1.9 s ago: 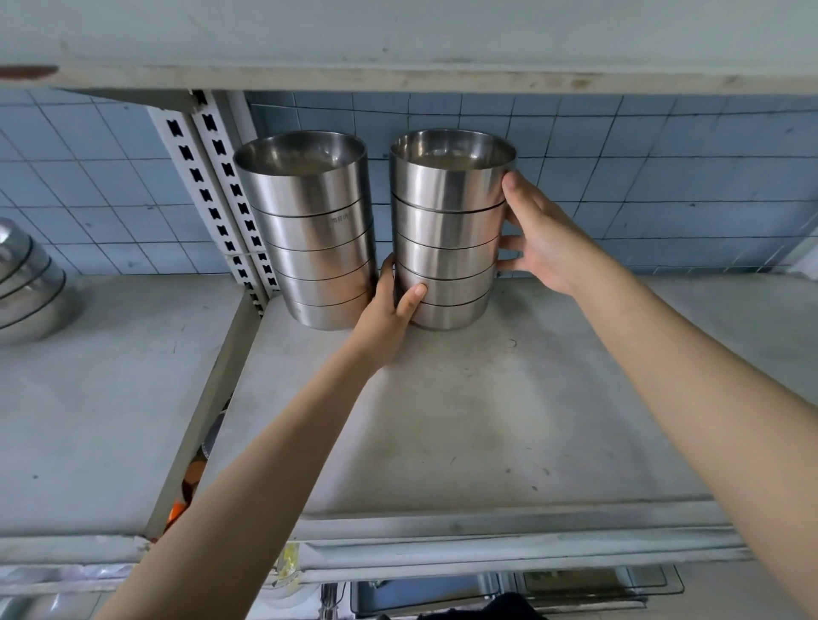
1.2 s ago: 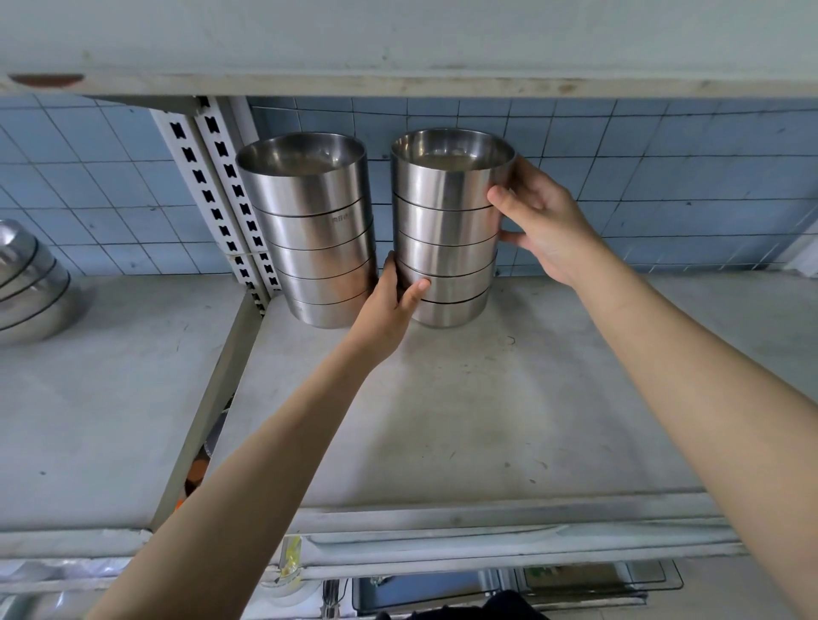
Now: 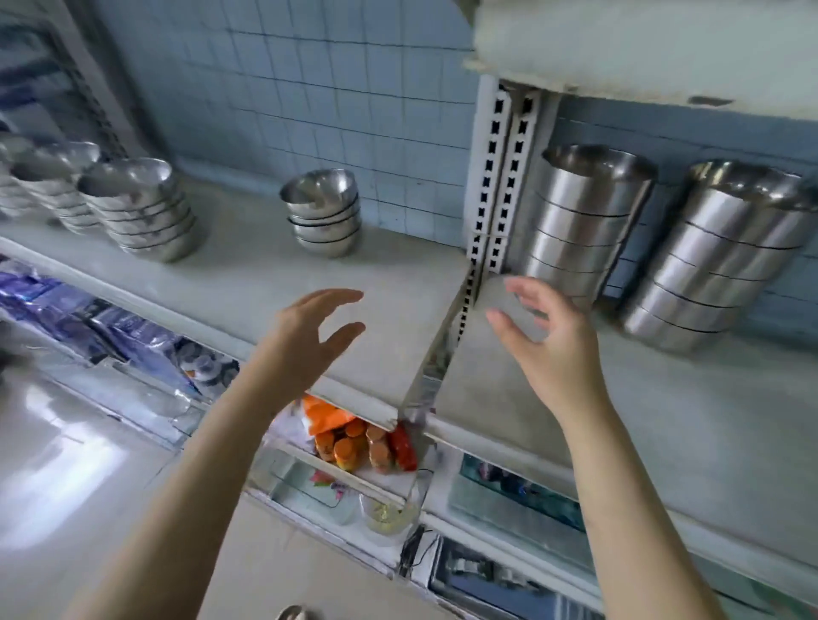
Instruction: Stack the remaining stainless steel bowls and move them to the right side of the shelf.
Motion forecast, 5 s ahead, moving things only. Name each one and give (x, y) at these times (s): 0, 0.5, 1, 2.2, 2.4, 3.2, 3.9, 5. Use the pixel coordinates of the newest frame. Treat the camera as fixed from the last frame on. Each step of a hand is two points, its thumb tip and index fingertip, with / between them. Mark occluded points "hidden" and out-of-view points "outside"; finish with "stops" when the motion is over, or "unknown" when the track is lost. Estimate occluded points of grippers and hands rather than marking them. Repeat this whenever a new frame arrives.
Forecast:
stack of five small steel bowls: (141, 208) (141, 208) (149, 203) (493, 512) (685, 549) outside outside (799, 342)
left hand: (361, 327)/(363, 295) (77, 250)/(64, 219) (142, 259)/(142, 225) (391, 567)/(461, 446) outside/(601, 451) outside/(797, 368) outside/(787, 341) (304, 399)/(304, 348)
right hand: (492, 314)/(502, 286) (132, 221)/(157, 185) (120, 189)/(178, 179) (459, 615)/(647, 542) outside outside outside (454, 384)/(473, 335)

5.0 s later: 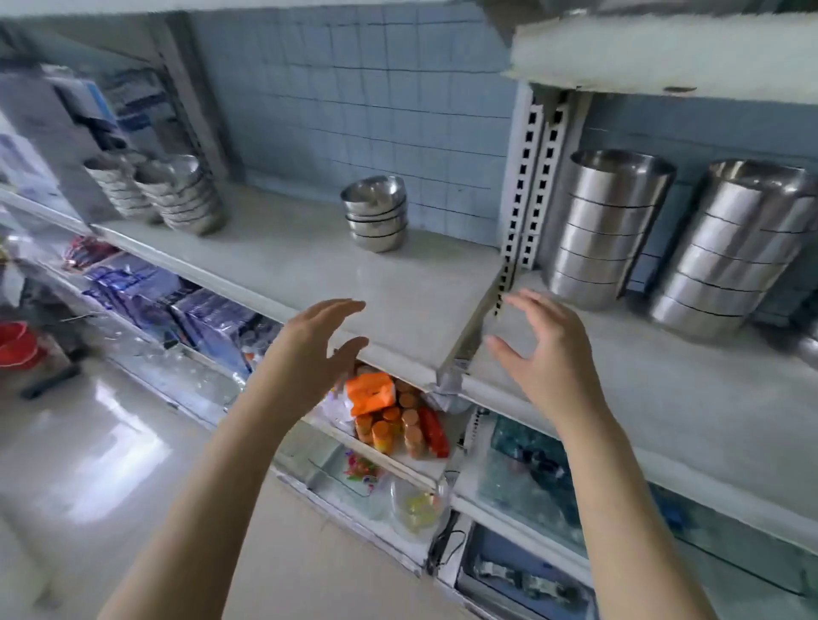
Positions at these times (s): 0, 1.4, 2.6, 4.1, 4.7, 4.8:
stack of five small steel bowls: (182, 194) (181, 189) (197, 181) outside outside outside
left hand: (365, 342)/(365, 303) (166, 217)/(180, 209) (174, 222)/(224, 188) outside outside outside
right hand: (487, 340)/(504, 302) (172, 201)/(201, 177) (157, 175)/(233, 168) outside outside outside

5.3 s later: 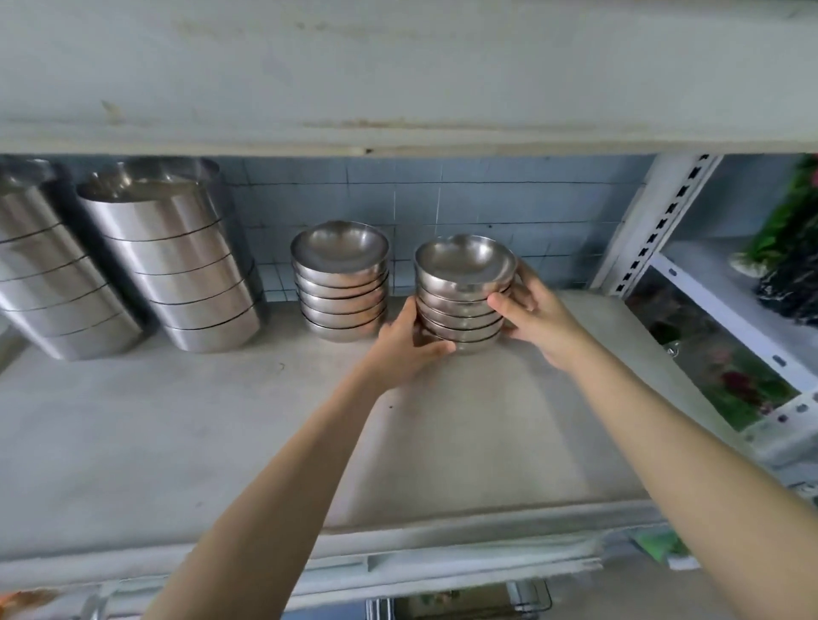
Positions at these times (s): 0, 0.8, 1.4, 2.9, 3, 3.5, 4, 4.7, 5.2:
stack of five small steel bowls: (464, 291) (460, 276) (460, 274) hidden hidden hidden hidden hidden hidden
left hand: (463, 345)/(436, 308) (460, 323)/(429, 286) (458, 324)/(427, 287) outside unknown
right hand: (486, 301)/(490, 266) (477, 280)/(479, 245) (481, 277)/(480, 245) outside outside outside outside outside outside

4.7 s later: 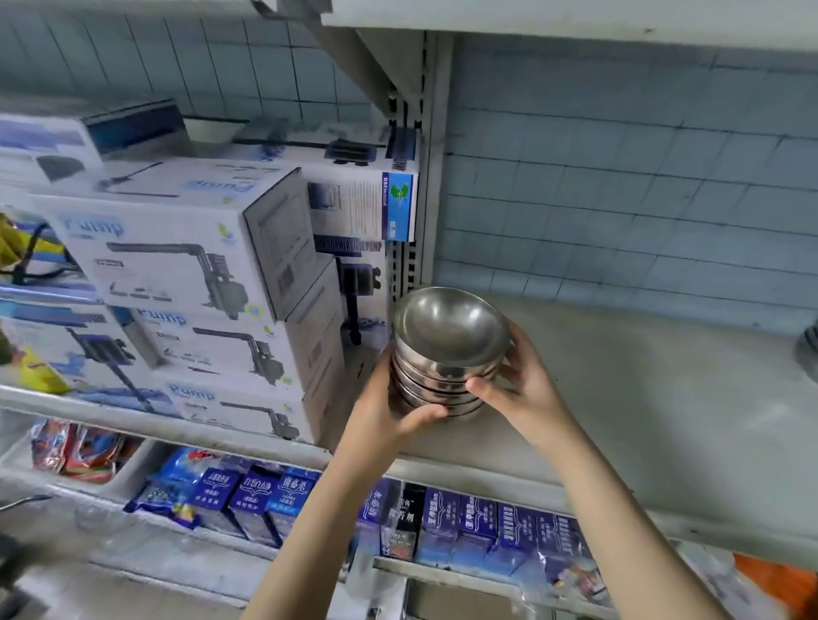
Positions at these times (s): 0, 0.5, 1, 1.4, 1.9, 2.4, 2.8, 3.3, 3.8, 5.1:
stack of five small steel bowls: (447, 350) (443, 355) (549, 364) outside outside outside hidden outside outside outside
left hand: (454, 407)/(416, 343) (446, 412)/(411, 351) (547, 432)/(510, 344) outside outside outside outside outside outside outside
right hand: (458, 384)/(485, 320) (460, 375)/(489, 304) (589, 390)/(614, 309) outside outside unknown

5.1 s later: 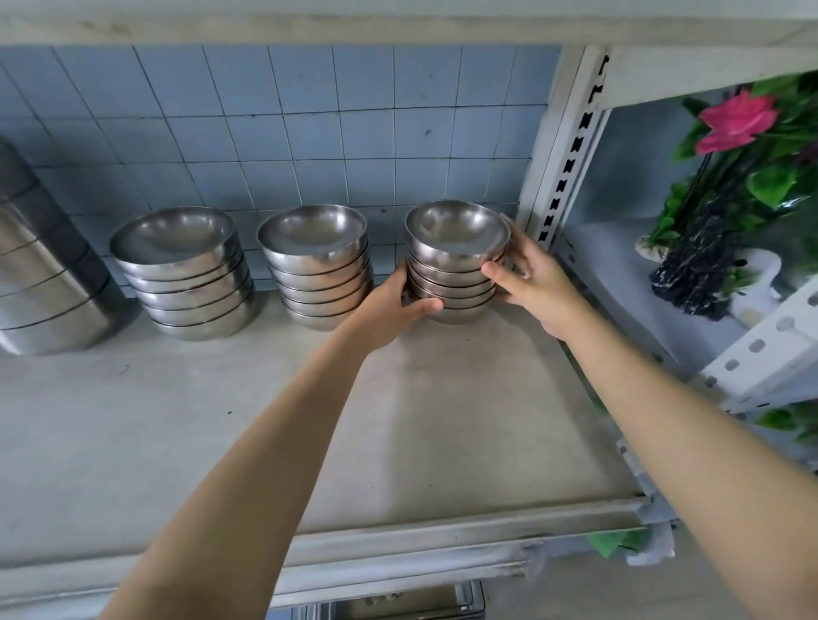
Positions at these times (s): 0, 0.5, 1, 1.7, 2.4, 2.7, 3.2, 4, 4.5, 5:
left hand: (452, 303)/(427, 264) (451, 282)/(426, 238) (455, 282)/(414, 233) outside outside outside outside outside outside outside
right hand: (479, 266)/(495, 215) (485, 256)/(494, 210) (488, 262)/(508, 211) outside/(19, 407) outside outside outside outside outside outside

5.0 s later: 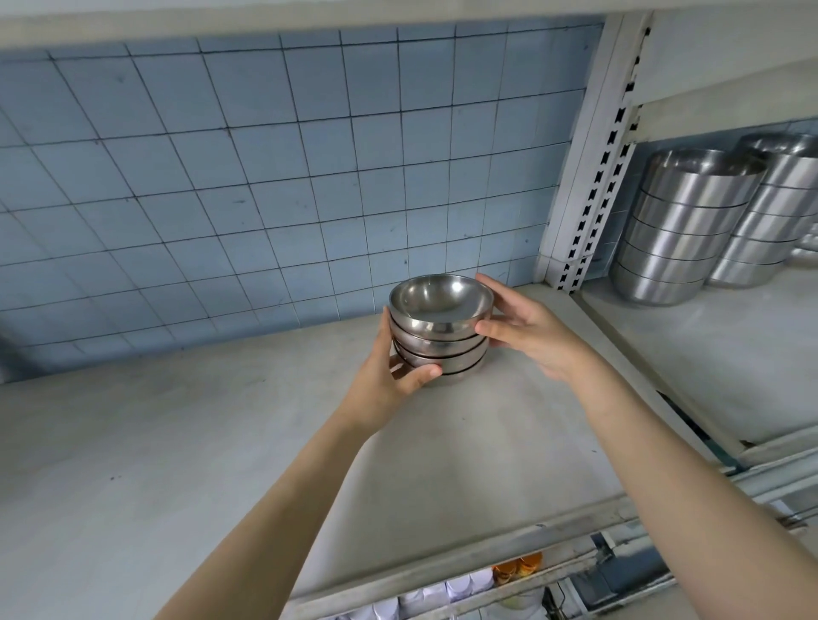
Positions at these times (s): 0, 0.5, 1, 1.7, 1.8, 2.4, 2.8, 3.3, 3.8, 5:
stack of four small steel bowls: (440, 325) (483, 315) outside outside outside outside outside outside outside outside
left hand: (440, 369)/(402, 303) (478, 356)/(446, 298) outside outside outside outside outside outside outside outside
right hand: (476, 332)/(477, 279) (527, 332)/(531, 268) outside outside outside outside outside outside outside outside

